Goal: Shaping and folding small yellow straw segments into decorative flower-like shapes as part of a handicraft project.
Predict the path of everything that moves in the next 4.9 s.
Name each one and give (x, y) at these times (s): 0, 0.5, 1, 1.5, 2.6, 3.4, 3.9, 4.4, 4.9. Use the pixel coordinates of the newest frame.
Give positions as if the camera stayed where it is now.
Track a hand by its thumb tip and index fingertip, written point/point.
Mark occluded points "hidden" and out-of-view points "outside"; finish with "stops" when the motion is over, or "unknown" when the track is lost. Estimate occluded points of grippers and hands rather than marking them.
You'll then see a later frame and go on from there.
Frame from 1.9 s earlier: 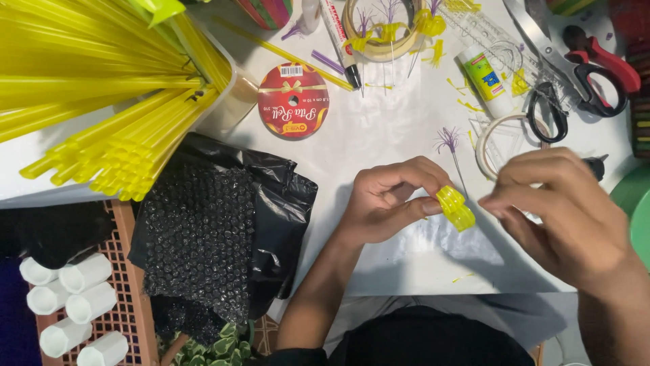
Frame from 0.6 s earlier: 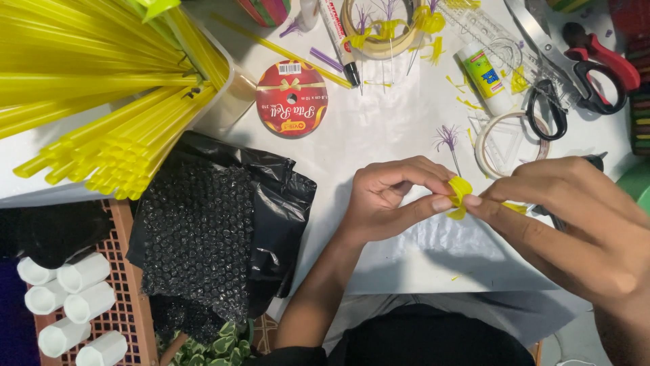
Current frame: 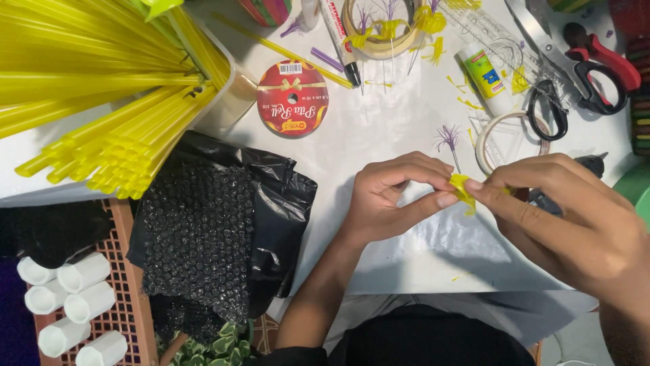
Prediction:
yellow straw flower: (461, 188) (467, 193) (469, 194) (469, 196) (462, 180) (463, 163) (458, 174) (460, 171) (445, 169)
yellow straw petal: (505, 191) (496, 197) (499, 197) (491, 190) (490, 180) (485, 164) (483, 172) (488, 169) hidden
left hand: (454, 199)/(448, 189) (457, 198)/(452, 187) (458, 201)/(454, 187) (456, 196)/(459, 184) (454, 185)/(459, 175) (451, 170)/(456, 168) (450, 179)/(448, 176) (452, 178)/(456, 170) (441, 175)/(440, 170)
right hand: (501, 191)/(472, 183) (484, 206)/(479, 177) (486, 210)/(487, 168) (487, 199)/(495, 162) (481, 195)/(494, 144) (480, 176)/(492, 138) (477, 186)/(488, 149) (477, 178)/(498, 139) (462, 173)/(476, 162)

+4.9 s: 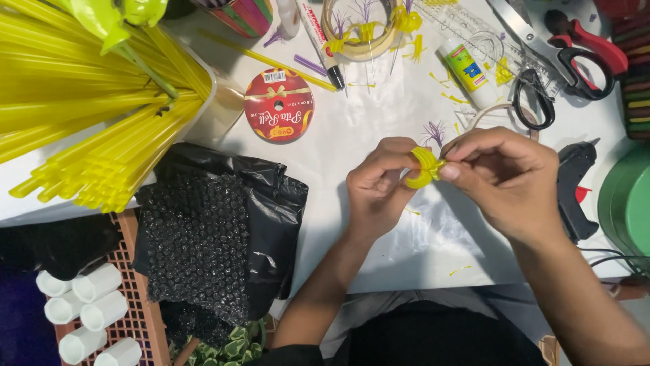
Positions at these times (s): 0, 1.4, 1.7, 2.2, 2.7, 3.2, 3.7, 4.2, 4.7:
yellow straw flower: (425, 167) (437, 161) (437, 161) (440, 180) (360, 134) (330, 161) (437, 254) (414, 212) (384, 155)
left hand: (420, 173)/(419, 168) (426, 172)/(433, 163) (426, 171)/(433, 161) (425, 176)/(434, 169) (350, 141)/(348, 125) (330, 169)/(325, 152) (435, 241)/(443, 247) (407, 201)/(416, 199) (376, 157)/(377, 145)
right hand: (442, 170)/(455, 158) (448, 168)/(458, 161) (448, 173)/(455, 162) (462, 184)/(467, 167) (504, 122)/(509, 128) (423, 159)/(423, 153) (423, 129)/(418, 122) (431, 170)/(424, 162) (522, 96)/(519, 86)

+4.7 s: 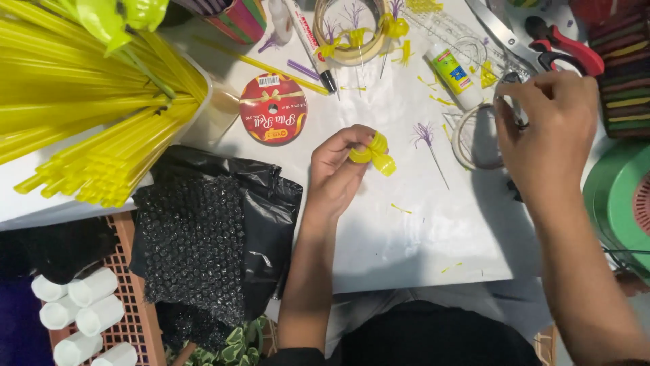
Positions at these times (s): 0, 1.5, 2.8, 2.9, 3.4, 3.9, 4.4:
yellow straw flower: (375, 154) (424, 189) (430, 190) (429, 190) (392, 141) (383, 141) (383, 141)
yellow straw petal: (487, 74) (456, 176) (460, 181) (477, 180) (495, 166) (452, 179) (472, 199)
left hand: (367, 156)/(368, 144) (409, 182)/(418, 181) (414, 184)/(422, 180) (415, 182)/(425, 180) (377, 141)/(389, 139) (381, 148)/(392, 131) (439, 187)/(440, 190)
right hand: (505, 96)/(502, 87) (444, 178)/(458, 168) (450, 184)/(454, 174) (455, 183)/(460, 172) (475, 166)/(472, 162) (458, 183)/(455, 176) (451, 192)/(453, 185)

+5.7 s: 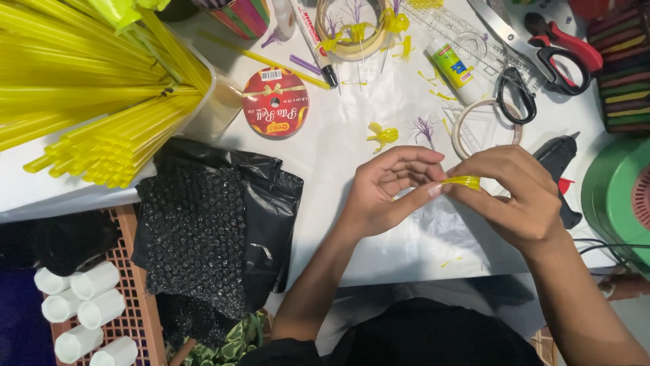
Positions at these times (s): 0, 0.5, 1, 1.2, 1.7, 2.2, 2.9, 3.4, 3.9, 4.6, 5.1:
yellow straw flower: (383, 135) (383, 135) (383, 135) (383, 135) (383, 135) (383, 135) (383, 135) (388, 135) (426, 181) (443, 158) (430, 178)
yellow straw petal: (462, 182) (460, 173) (466, 176) (467, 173) (463, 168) (465, 167) (467, 157) (460, 154) (487, 208) (481, 172) (469, 178)
left hand: (439, 189)/(440, 161) (436, 175)/(431, 169) (438, 176)/(403, 189) (436, 176)/(400, 189) (431, 171)/(397, 188) (432, 173)/(396, 178) (334, 141)/(344, 128) (365, 141)/(373, 146) (409, 181)/(396, 186) (427, 173)/(428, 171) (426, 188)/(425, 170)
right hand: (452, 184)/(448, 182) (446, 188)/(465, 156) (450, 172)/(459, 169) (450, 173)/(458, 167) (454, 165)/(454, 165) (451, 167)/(455, 165) (457, 155)/(458, 158) (452, 152)/(452, 155) (478, 207)/(470, 205) (471, 163)/(466, 165) (449, 175)/(452, 168)

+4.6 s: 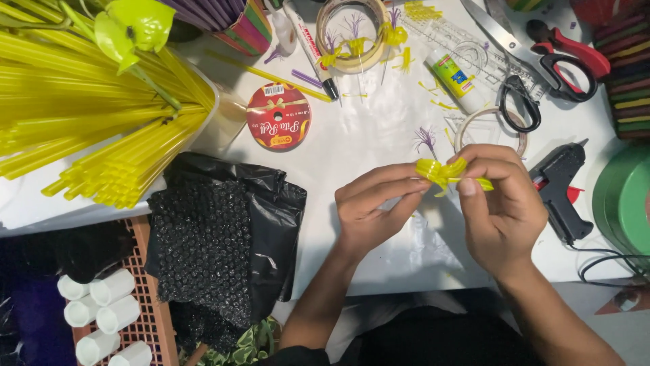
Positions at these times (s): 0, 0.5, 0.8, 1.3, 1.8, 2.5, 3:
yellow straw flower: (439, 172) (428, 190) (431, 195) (434, 195) (435, 205) (425, 189) (425, 186)
yellow straw petal: (479, 184) (467, 191) (472, 187) (469, 180) (464, 190) (455, 196) (458, 181)
left hand: (425, 186)/(425, 184) (426, 200)/(424, 182) (427, 202)/(423, 183) (422, 196)/(427, 187) (427, 209)/(421, 182) (417, 187)/(417, 178) (417, 186)/(416, 178)
right hand: (469, 176)/(464, 177) (447, 188)/(450, 181) (452, 189)/(448, 184) (449, 182)/(446, 180) (442, 197)/(441, 197) (438, 195)/(439, 184) (436, 181)/(437, 176)

